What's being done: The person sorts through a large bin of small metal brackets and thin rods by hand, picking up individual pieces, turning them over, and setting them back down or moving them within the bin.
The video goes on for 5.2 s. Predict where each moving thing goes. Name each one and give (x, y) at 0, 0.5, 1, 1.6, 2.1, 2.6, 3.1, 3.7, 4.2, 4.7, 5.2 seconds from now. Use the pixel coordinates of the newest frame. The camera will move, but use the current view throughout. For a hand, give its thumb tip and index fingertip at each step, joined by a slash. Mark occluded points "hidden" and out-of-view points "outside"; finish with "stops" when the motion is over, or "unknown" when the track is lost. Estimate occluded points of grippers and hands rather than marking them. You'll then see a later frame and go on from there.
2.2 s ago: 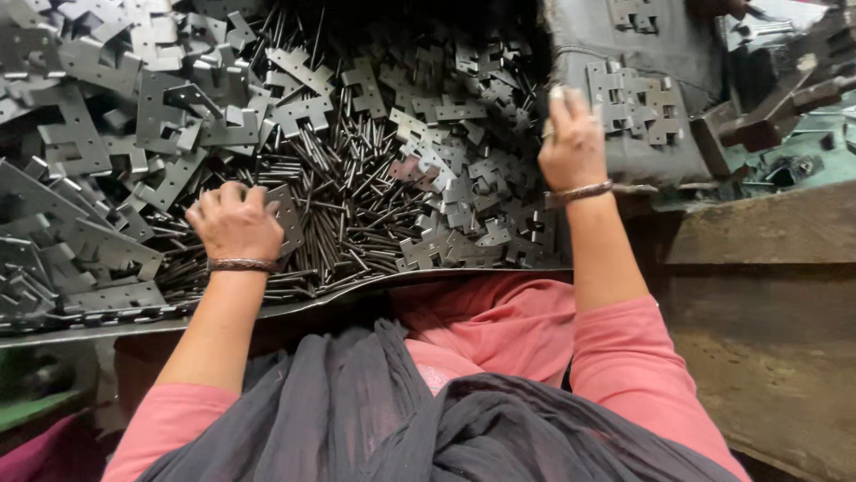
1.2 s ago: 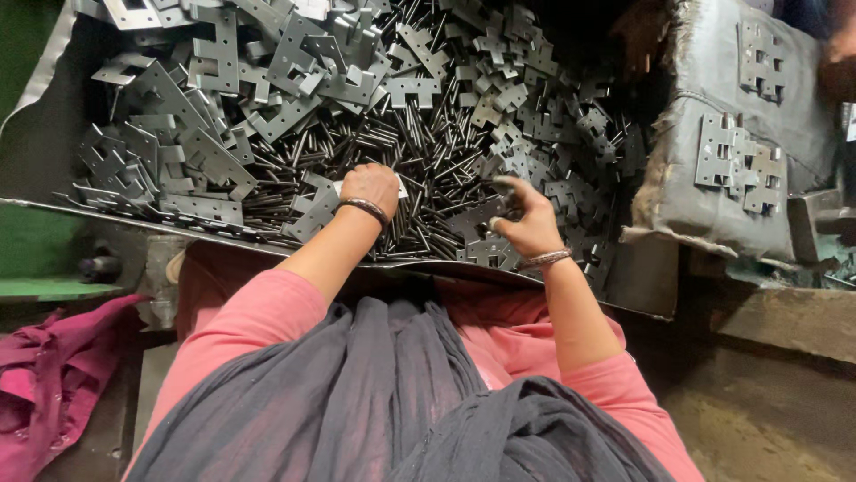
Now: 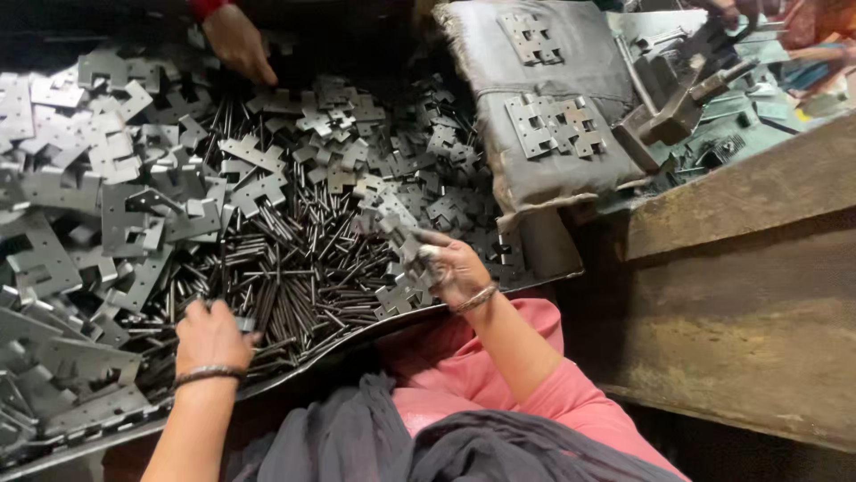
large metal hinge leaf: (397, 225) (584, 119) (582, 72) (592, 94) (592, 94) hidden hidden hidden hidden hidden hidden
small metal hinge leaf: (408, 236) (594, 120) (585, 75) (594, 95) (594, 95) hidden hidden hidden hidden hidden hidden
large metal hinge leaf: (243, 325) (231, 340) (185, 397) (144, 364) (259, 295) (270, 292) (241, 320) (365, 231) (554, 86) (545, 106) (545, 106)
small metal hinge leaf: hidden hidden hidden hidden (402, 243) (402, 247) (350, 254) (373, 239) (557, 88) (552, 107) (552, 107)
large metal hinge leaf: hidden hidden (210, 354) (210, 354) (210, 354) (210, 354) (210, 354) (225, 354) (237, 355) (167, 255) (165, 308)
left hand: (263, 335)/(224, 309) (234, 353)/(215, 342) (195, 381)/(180, 363) (160, 389)/(141, 318) (282, 293)/(268, 285) (276, 296)/(267, 284) (260, 279)/(265, 272) (256, 338)/(241, 290) (240, 363)/(226, 323) (174, 292)/(150, 285) (182, 318)/(165, 304)
right hand: (421, 251)/(406, 230) (591, 140)/(616, 113) (591, 82)/(589, 68) (433, 226)/(421, 194) (417, 251)/(406, 228) (418, 240)/(414, 235) (387, 264)/(379, 232) (405, 242)/(387, 215) (566, 104)/(562, 78) (407, 244)/(403, 203) (410, 232)/(397, 203)

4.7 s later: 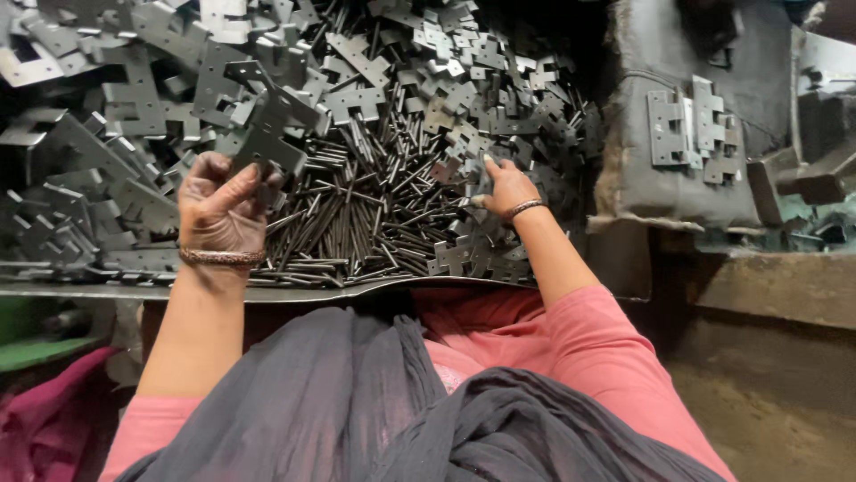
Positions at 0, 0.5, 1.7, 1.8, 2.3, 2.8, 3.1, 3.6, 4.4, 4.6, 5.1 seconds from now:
large metal hinge leaf: (267, 131) (241, 182) (244, 217) (251, 219) (322, 230) (367, 208) (540, 131) (670, 114) stops
small metal hinge leaf: hidden hidden (489, 160) (505, 159) (450, 182) (376, 211) (544, 139) (683, 114) stops
large metal hinge leaf: hidden hidden hidden hidden hidden hidden hidden (186, 199) (300, 186) (303, 190) (180, 200)
small metal hinge leaf: hidden hidden hidden hidden hidden hidden hidden hidden (499, 177) (487, 190) (475, 195)
left hand: (263, 170)/(243, 156) (254, 196)/(243, 177) (261, 195)/(259, 186) (267, 199)/(267, 185) (332, 211)/(341, 190) (353, 219)/(343, 178) (201, 215)/(112, 200) (198, 220)/(153, 186) (300, 194)/(292, 184) (303, 194)/(301, 192) (171, 171)/(186, 168)
right hand: (477, 202)/(489, 158) (483, 190)/(482, 156) (490, 180)/(484, 153) (504, 166)/(502, 146) (453, 174)/(448, 151) (387, 219)/(375, 185) (552, 151)/(561, 115) (563, 150)/(571, 122) (503, 183)/(497, 169) (481, 196)/(487, 169) (475, 212)/(478, 184)

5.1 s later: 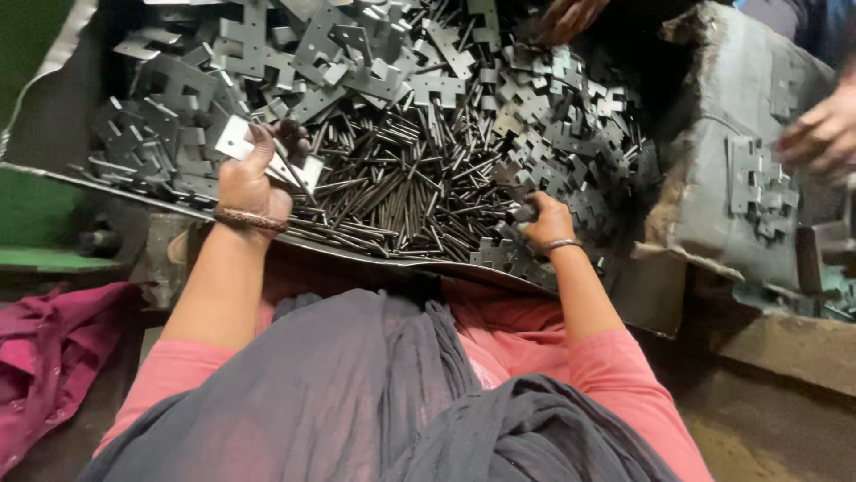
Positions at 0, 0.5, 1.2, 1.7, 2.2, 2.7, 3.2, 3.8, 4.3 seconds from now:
large metal hinge leaf: (267, 154) (404, 223) (589, 190) (738, 155) (733, 180) (733, 180) hidden hidden hidden
small metal hinge leaf: (524, 208) (422, 212) (592, 202) (745, 161) (746, 180) (746, 180) hidden hidden hidden
large metal hinge leaf: hidden hidden hidden (260, 147) (328, 141) (401, 180) (412, 184) (400, 225) (472, 222)
small metal hinge leaf: hidden hidden hidden hidden hidden (554, 218) (563, 214) (488, 214) (478, 223)
left hand: (267, 125)/(280, 125) (398, 192)/(419, 191) (264, 185)/(226, 147) (249, 159)/(229, 144) (306, 164)/(290, 148) (403, 198)/(384, 178) (398, 181)/(394, 169) (421, 216)/(425, 195) (401, 259)/(409, 192)
right hand: (520, 225)/(529, 197) (430, 205)/(430, 158) (602, 211)/(606, 189) (729, 180)/(736, 157) (554, 248)/(539, 220) (542, 228)/(546, 213) (571, 209)/(572, 205) (494, 234)/(507, 215) (498, 234)/(497, 197)

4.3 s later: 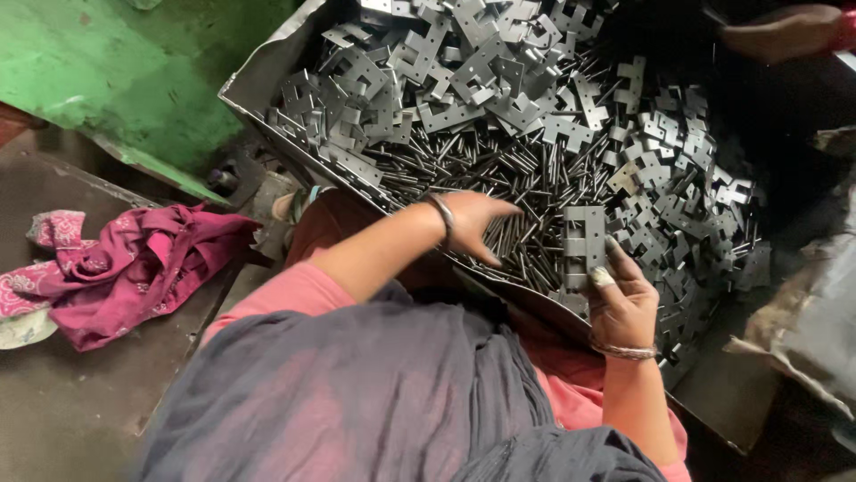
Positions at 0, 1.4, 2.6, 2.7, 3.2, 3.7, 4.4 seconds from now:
large metal hinge leaf: (584, 248) (651, 270) outside outside outside outside hidden
small metal hinge leaf: (588, 250) (653, 274) outside outside outside outside hidden
large metal hinge leaf: hidden (385, 193) (478, 177) (475, 179) (516, 199) (551, 195) (515, 137)
left hand: (492, 265)/(518, 208) (385, 181)/(372, 172) (476, 206)/(461, 177) (455, 224)/(461, 184) (500, 171)/(502, 164) (555, 208)/(564, 191) (538, 141)/(537, 134)
right hand: (595, 272)/(603, 237) (658, 301)/(665, 272) (658, 265)/(678, 248) (618, 271)/(649, 251) (612, 288)/(626, 265) (587, 277)/(601, 260) (603, 269)/(614, 267)

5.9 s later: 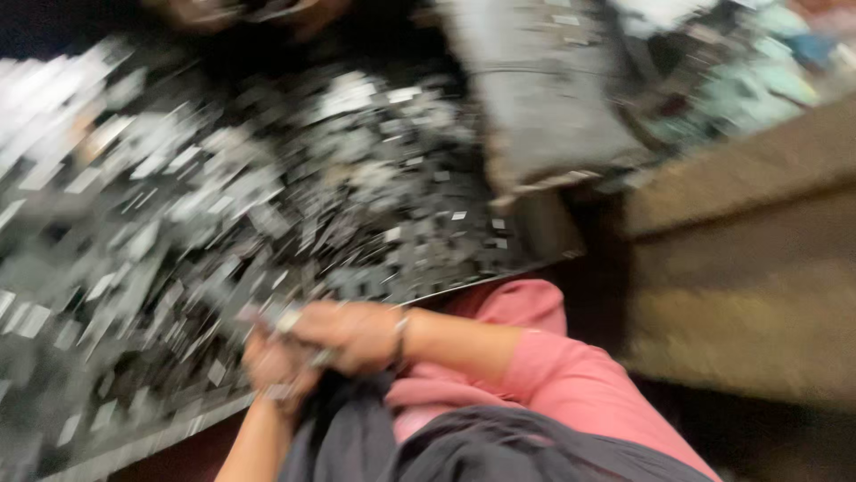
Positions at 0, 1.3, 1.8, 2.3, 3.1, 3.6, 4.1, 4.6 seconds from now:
large metal hinge leaf: (274, 321) hidden hidden hidden hidden (550, 63) stops
small metal hinge leaf: (292, 325) hidden hidden hidden hidden (559, 66) stops
large metal hinge leaf: hidden hidden hidden hidden (167, 252) (128, 234) (190, 226) (274, 242)
small metal hinge leaf: hidden hidden hidden hidden hidden hidden (334, 156) (287, 229)
left hand: (255, 320)/(293, 309) (227, 201)/(200, 204) (271, 201)/(251, 191) (308, 224)/(310, 204) (184, 265)/(182, 249) (119, 208)/(137, 201) (227, 207)/(247, 192) (285, 204)/(319, 196)
right hand: (340, 359)/(287, 326) (223, 228)/(209, 206) (304, 201)/(288, 188) (367, 206)/(362, 189) (527, 103)/(530, 56) (395, 218)/(390, 173) (391, 204)/(370, 184) (345, 235)/(328, 207)

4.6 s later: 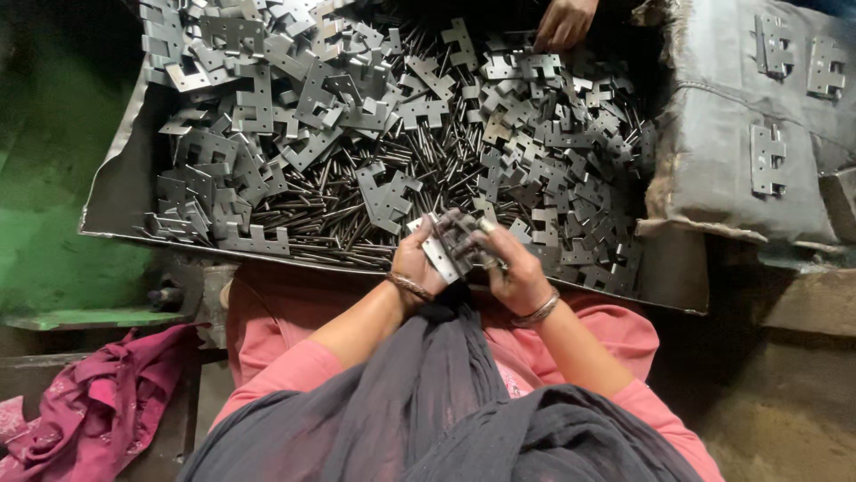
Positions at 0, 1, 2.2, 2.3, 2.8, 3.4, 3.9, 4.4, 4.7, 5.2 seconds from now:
large metal hinge leaf: (439, 248) (718, 91) (763, 149) (763, 149) (763, 149) (763, 149) (763, 149) (763, 149) (763, 149) hidden
small metal hinge leaf: (471, 241) (722, 96) (772, 151) (772, 151) (772, 151) (772, 151) (772, 151) (772, 151) (772, 151) hidden
large metal hinge leaf: hidden (358, 176) (401, 189) (364, 180) (424, 230) (809, 119) (797, 165) stops
small metal hinge leaf: hidden hidden (522, 209) (536, 208) (456, 213) (812, 123) (805, 167) stops
large metal hinge leaf: hidden hidden hidden (376, 205) (376, 205) (399, 201) (396, 197) (369, 160) (421, 207) (432, 201)
small metal hinge leaf: hidden hidden hidden hidden hidden hidden hidden (494, 179) (521, 201) (537, 209)
left hand: (433, 216)/(461, 213) (385, 214)/(365, 170) (396, 218)/(388, 196) (379, 178)/(377, 164) (407, 203)/(432, 197) (388, 249)/(388, 216) (405, 216)/(397, 198) (402, 174)/(395, 170) (415, 211)/(416, 211) (421, 212)/(431, 204)
right hand: (491, 251)/(488, 226) (703, 143)/(726, 95) (536, 227)/(533, 214) (547, 220)/(544, 207) (469, 233)/(465, 205) (802, 151)/(837, 120) (659, 160)/(657, 138) (488, 193)/(490, 171) (526, 207)/(519, 195) (554, 231)/(555, 207)

